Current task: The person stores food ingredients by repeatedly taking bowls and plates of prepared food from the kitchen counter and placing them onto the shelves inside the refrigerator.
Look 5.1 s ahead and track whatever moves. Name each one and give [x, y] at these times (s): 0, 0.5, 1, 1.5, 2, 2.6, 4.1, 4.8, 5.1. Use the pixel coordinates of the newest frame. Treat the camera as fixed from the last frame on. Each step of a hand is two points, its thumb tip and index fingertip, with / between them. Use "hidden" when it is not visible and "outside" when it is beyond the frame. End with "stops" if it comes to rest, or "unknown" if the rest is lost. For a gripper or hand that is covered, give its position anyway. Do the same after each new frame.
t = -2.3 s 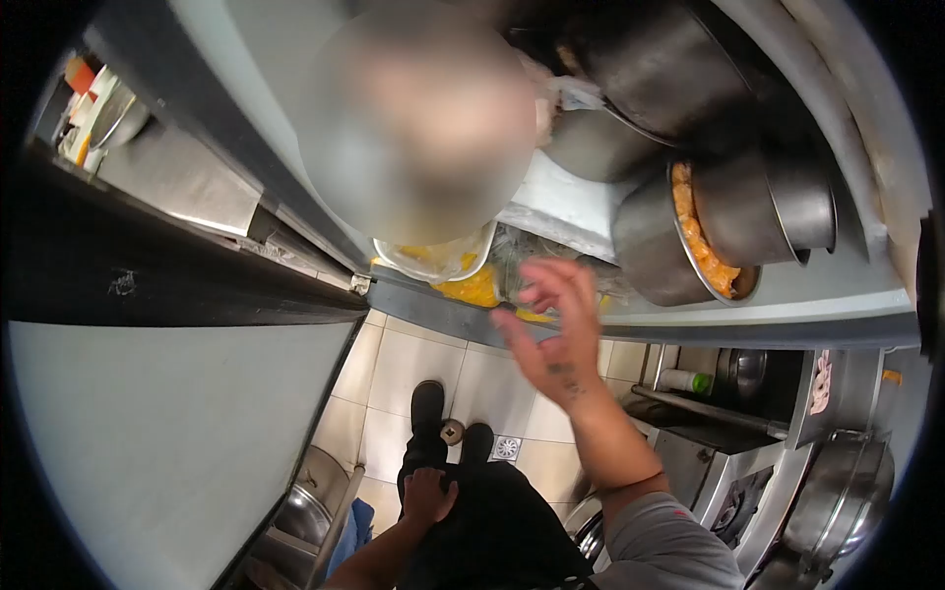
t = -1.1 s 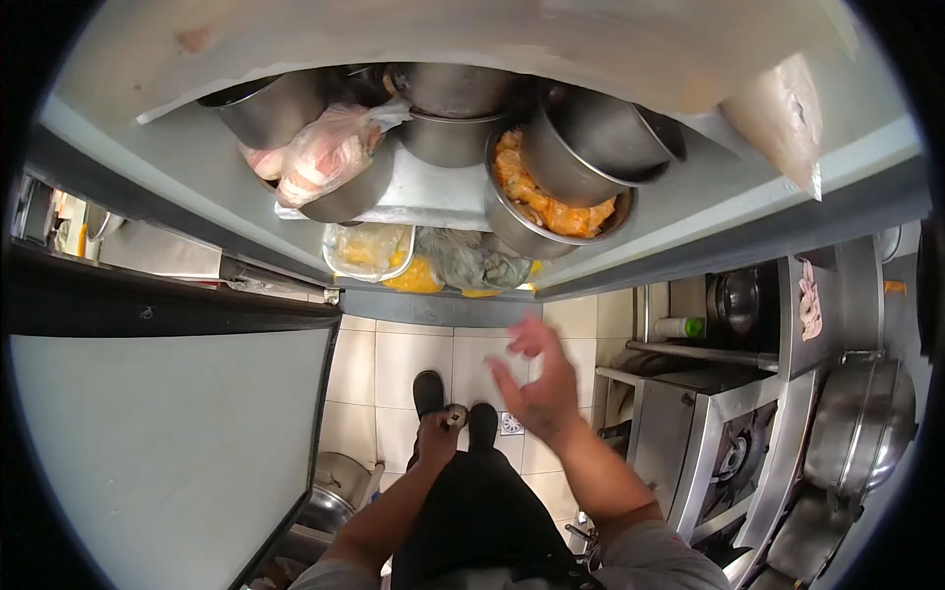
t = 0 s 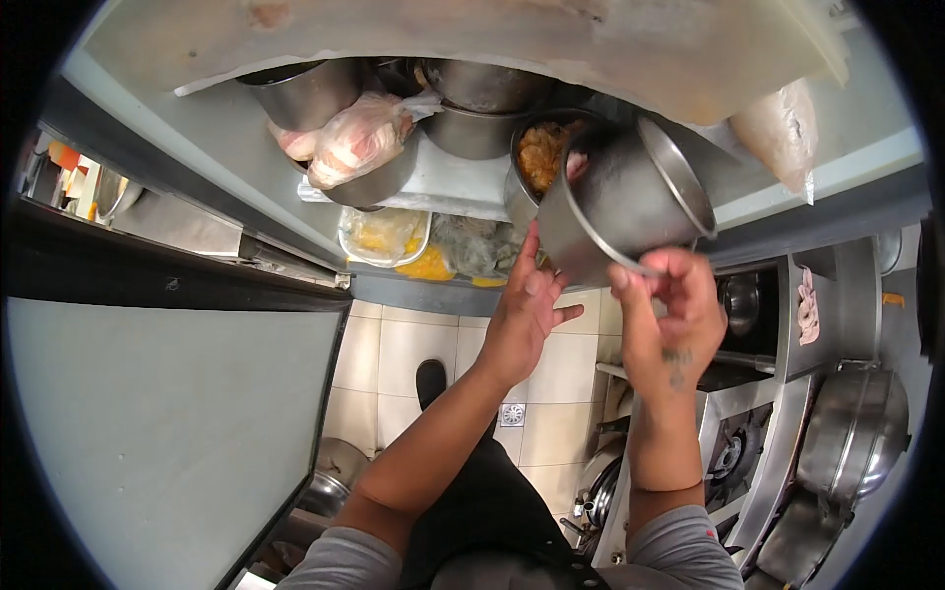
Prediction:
nested steel pots with diced food: [623, 199] [533, 340] [505, 343] [418, 410] [429, 373] [602, 255] hidden hidden hidden
left hand: [530, 275]/[540, 227] [462, 349]/[497, 306] [449, 366]/[465, 325] [388, 433]/[390, 395] [393, 400]/[398, 364] [486, 358]/[474, 309] [460, 464]/[455, 460] stops
right hand: [621, 277]/[645, 265] [542, 415]/[547, 396] [529, 406]/[558, 379] [441, 329]/[459, 282] [441, 439]/[442, 417] [584, 350]/[617, 338] [599, 54]/[617, 41] [577, 36]/[599, 15] [582, 83]/[621, 58]

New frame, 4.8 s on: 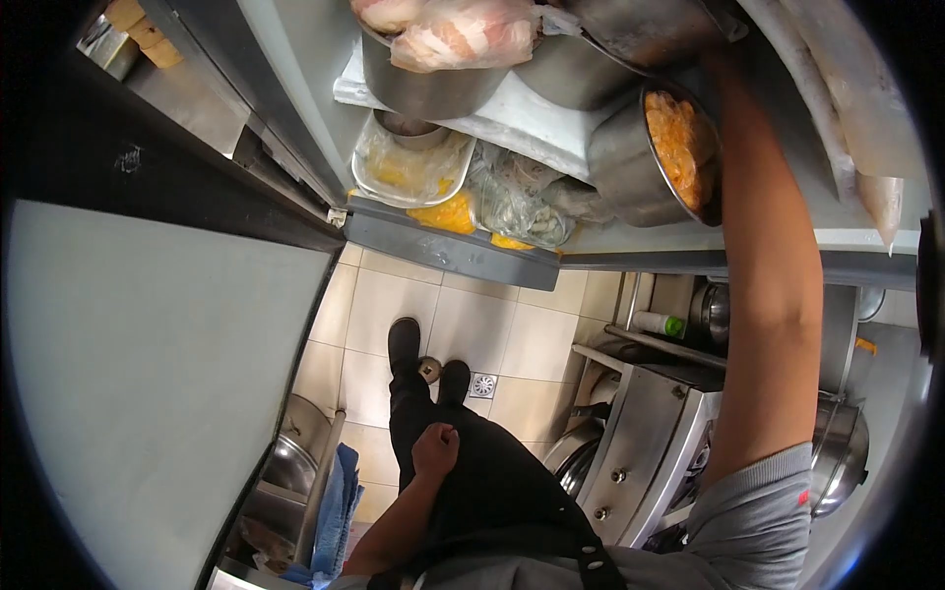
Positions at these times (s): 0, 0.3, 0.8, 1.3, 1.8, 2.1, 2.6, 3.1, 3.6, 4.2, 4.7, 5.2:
dark steel pot: [650, 29] [650, 29] [654, 14] [655, 9] [628, 10] hidden hidden hidden [678, 44] hidden hidden hidden
left hand: [454, 432]/[448, 430] [452, 434]/[447, 433] [454, 436]/[450, 438] [450, 433]/[444, 435] [441, 442]/[435, 442] [408, 471]/[401, 464] [374, 487]/[363, 483] [374, 527]/[364, 518] [339, 569]/[327, 558] outside unknown
right hand: [697, 25]/[719, 16] [709, 71]/[742, 64] [661, 34]/[711, 46] [685, 23]/[725, 32] [681, 26]/[697, 23] [696, 193]/[747, 153] [684, 217]/[725, 177] [694, 259]/[761, 205] [562, 400]/[597, 355] [566, 420]/[575, 415] [556, 431]/[562, 422] [506, 490]/[516, 471]

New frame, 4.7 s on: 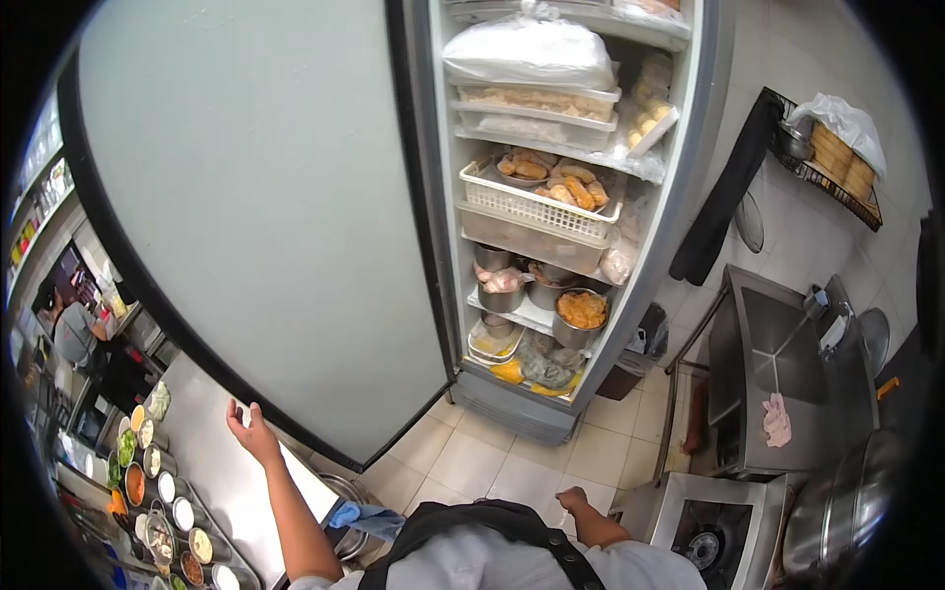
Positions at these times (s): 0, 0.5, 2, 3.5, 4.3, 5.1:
grey refrigerator door: [266, 214] [283, 226] [575, 211] [548, 330] [537, 332] [560, 299]
white paper tub of meatballs: hidden hidden hidden [449, 186] [457, 193] [418, 156]
left hand: [248, 406]/[231, 401] [224, 396]/[226, 383] [379, 387]/[377, 386] [439, 187]/[441, 192] [449, 195]/[449, 198] [409, 162]/[410, 166]
right hand: [554, 496]/[562, 499] [506, 513]/[517, 508] [587, 414]/[594, 397] [482, 457]/[495, 460] [497, 447]/[499, 452] [514, 416]/[523, 420]

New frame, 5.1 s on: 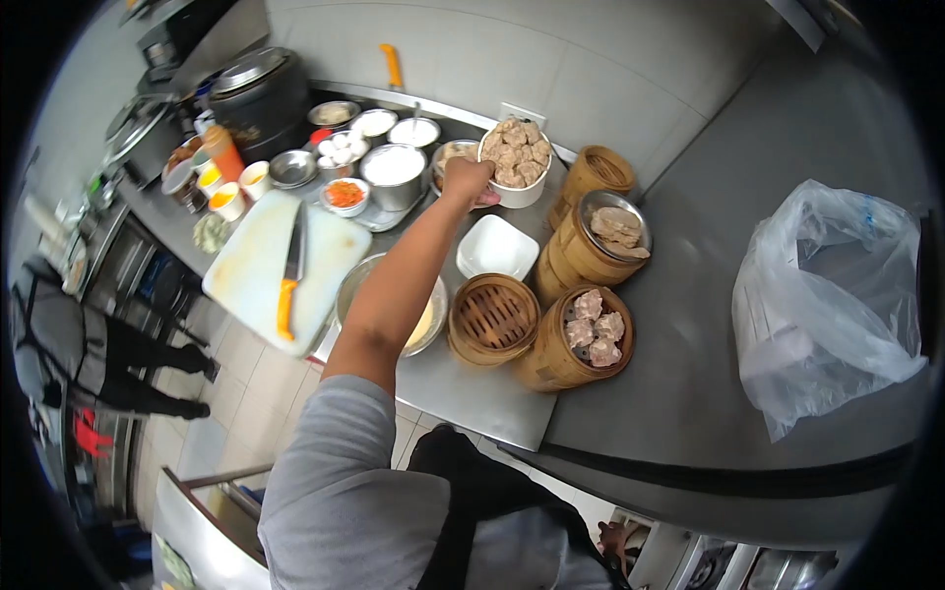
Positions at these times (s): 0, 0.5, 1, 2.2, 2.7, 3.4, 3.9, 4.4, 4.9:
grey refrigerator door: [723, 519] [744, 385] [647, 360] [727, 418] [690, 473] outside outside stops
white paper tub of meatballs: [515, 158] [359, 335] outside outside outside outside [692, 546] [721, 480] [720, 461]
left hand: [492, 168]/[490, 173] [342, 378]/[351, 379] outside outside outside outside [674, 560]/[671, 561] [712, 492]/[707, 494] [717, 461]/[713, 464]
right hand: [600, 525]/[608, 527] [621, 503]/[630, 506] [609, 503]/[613, 505] [782, 508]/[774, 483] [735, 585]/[734, 567] outside [699, 575]/[723, 550] [724, 513]/[747, 482] [730, 486]/[744, 468]

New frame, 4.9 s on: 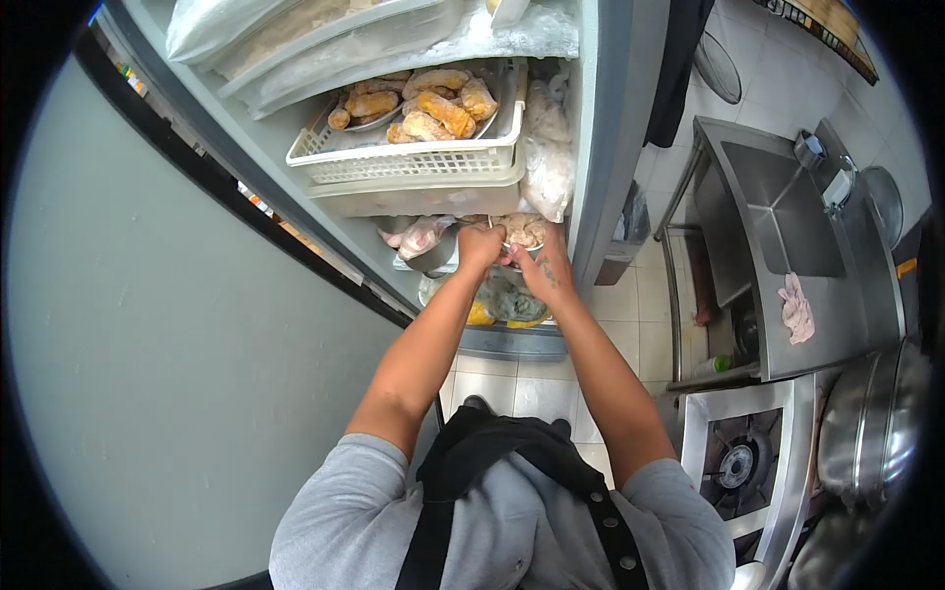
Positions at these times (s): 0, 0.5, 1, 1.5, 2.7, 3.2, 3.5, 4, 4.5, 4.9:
grey refrigerator door: [185, 339] [185, 339] [185, 339] [185, 339] [366, 258] [395, 150] [393, 123] [387, 170] [258, 203] [253, 202]
left hand: [502, 230]/[500, 237] [511, 233]/[510, 241] [504, 268]/[505, 276] [462, 467]/[466, 471] [403, 509]/[400, 488] [349, 407]/[351, 391] [273, 308]/[278, 292] [259, 180]/[264, 178] [296, 156]/[302, 158] [287, 150]/[291, 149]
right hand: [518, 249]/[541, 221] [523, 268]/[557, 228] [528, 320]/[556, 275] [522, 395]/[528, 362] [518, 463]/[528, 434] [569, 384]/[575, 373] [567, 364]/[572, 354] [561, 339]/[573, 333] [473, 370]/[489, 363] [459, 372]/[478, 368]

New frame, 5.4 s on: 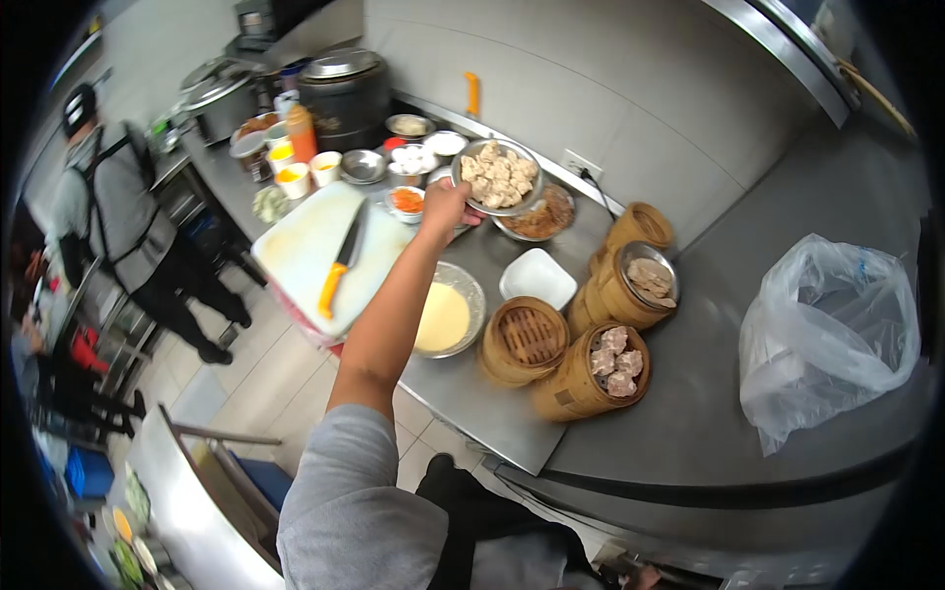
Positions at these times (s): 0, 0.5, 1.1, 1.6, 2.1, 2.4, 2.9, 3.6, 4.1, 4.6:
grey refrigerator door: [723, 534] [689, 439] [684, 470] [679, 563] [704, 585] outside outside stops
shallow steel bowl of meatballs: [496, 176] [391, 483] outside outside outside outside outside outside outside [584, 469]
left hand: [470, 189]/[474, 188] [369, 506]/[371, 494] outside outside outside outside outside outside outside outside
right hand: [639, 545]/[648, 540] [621, 516]/[626, 503] [620, 556]/[621, 540] outside outside outside outside outside outside [588, 479]/[583, 472]

